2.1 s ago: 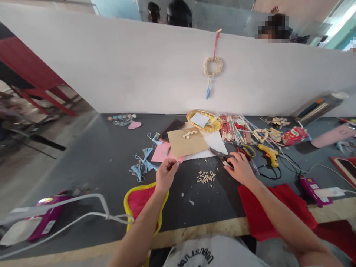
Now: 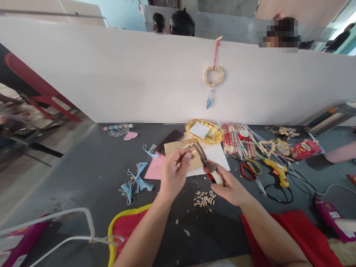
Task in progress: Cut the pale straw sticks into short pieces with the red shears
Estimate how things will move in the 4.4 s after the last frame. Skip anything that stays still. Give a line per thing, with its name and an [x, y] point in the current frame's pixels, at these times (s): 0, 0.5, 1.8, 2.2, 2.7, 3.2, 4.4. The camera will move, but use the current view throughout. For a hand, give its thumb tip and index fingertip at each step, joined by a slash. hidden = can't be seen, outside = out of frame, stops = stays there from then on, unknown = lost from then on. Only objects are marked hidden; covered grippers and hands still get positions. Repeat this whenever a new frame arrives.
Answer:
left hand: [190, 154]/[191, 154] [188, 152]/[190, 155] [192, 156]/[191, 161] [192, 156]/[191, 161] [194, 158]/[195, 162] stops

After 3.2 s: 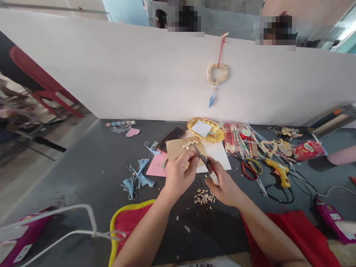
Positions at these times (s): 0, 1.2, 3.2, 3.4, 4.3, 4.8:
red-handled shears: [207, 163] [206, 165] [220, 159] stops
left hand: [196, 157]/[198, 161] [196, 158]/[198, 162] [191, 180]/[192, 182] [192, 184]/[195, 186] [195, 191]/[202, 190] [194, 190]/[197, 184]
right hand: [207, 179]/[205, 158] [206, 185]/[203, 159] [210, 128]/[208, 128] [205, 125]/[204, 125] [210, 180]/[205, 183] [217, 188]/[206, 185]

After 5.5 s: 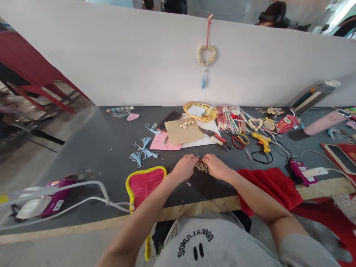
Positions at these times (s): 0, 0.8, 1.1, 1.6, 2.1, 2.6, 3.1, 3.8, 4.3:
yellow glue gun: [263, 140] [263, 140] [263, 140] [263, 140] [263, 140] [263, 140] [263, 140] [262, 144] [255, 142]
left hand: [189, 165]/[198, 162] [168, 165]/[173, 161] [169, 164]/[174, 160] [167, 165]/[172, 162] [168, 166]/[172, 165] [172, 165]/[173, 159] [183, 172]/[185, 162] [189, 177]/[194, 169] [186, 182]/[191, 173]
right hand: [208, 164]/[201, 164] [223, 150]/[224, 151] [227, 149]/[232, 152] [222, 148]/[226, 151] [223, 148]/[226, 152] [256, 155]/[253, 152] [269, 150]/[272, 146] [263, 155]/[261, 155] [267, 151]/[256, 150]

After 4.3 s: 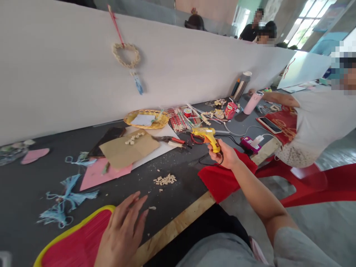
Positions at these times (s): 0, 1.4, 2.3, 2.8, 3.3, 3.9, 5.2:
yellow glue gun: [206, 135] [227, 119] [190, 150] [231, 107] [210, 141] [212, 132] [209, 147]
left hand: [144, 212]/[147, 198] [152, 205]/[157, 190] [165, 160]/[164, 165] [118, 166]/[116, 169] [122, 161]/[120, 166] [144, 161]/[143, 163] [131, 181]/[131, 183]
right hand: [218, 139]/[210, 141] [226, 138]/[225, 130] [198, 157]/[189, 162] [228, 121]/[230, 119] [214, 148]/[213, 140] [218, 135]/[216, 139] [201, 123]/[201, 120]

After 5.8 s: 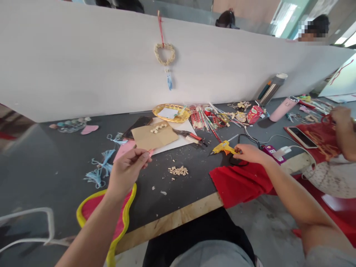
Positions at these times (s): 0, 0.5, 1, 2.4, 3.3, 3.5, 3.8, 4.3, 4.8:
red-handled shears: [187, 136] [187, 136] [188, 134] [104, 157] stops
yellow glue gun: [225, 148] [222, 129] [220, 124] [199, 133] stops
left hand: [150, 154]/[150, 155] [184, 149]/[184, 142] [191, 140]/[193, 140] [120, 156]/[120, 156] [158, 158]/[160, 152] [162, 159]/[164, 154] [167, 163]/[170, 159] [156, 155]/[157, 147] [158, 155]/[157, 150]
right hand: [234, 155]/[234, 152] [228, 139]/[228, 139] [222, 133]/[221, 134] [206, 138]/[208, 138] [179, 171]/[172, 176] [176, 165]/[168, 155] [171, 169]/[167, 164] [202, 138]/[201, 137] [231, 135]/[229, 130]

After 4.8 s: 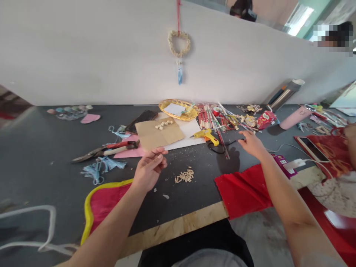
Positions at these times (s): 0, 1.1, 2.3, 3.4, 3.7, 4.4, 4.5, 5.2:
sticks in red-printed clear wrapper: [224, 142] [229, 142] [250, 120] [216, 105] hidden hidden hidden hidden
sticks in green-printed clear wrapper: hidden hidden hidden hidden hidden [226, 96] [220, 100] [186, 151]
left hand: [165, 155]/[164, 150] [170, 160]/[171, 157] [171, 160]/[172, 157] [170, 158]/[171, 156] [170, 158]/[171, 157] [170, 159]/[171, 156] [171, 159]/[172, 156] [181, 138]/[180, 144]
right hand: [241, 140]/[239, 134] [229, 139]/[229, 141] [265, 119]/[261, 120] [224, 116]/[224, 115] [218, 124]/[219, 124] [221, 108]/[221, 111] [217, 112]/[219, 116] [195, 171]/[201, 170]

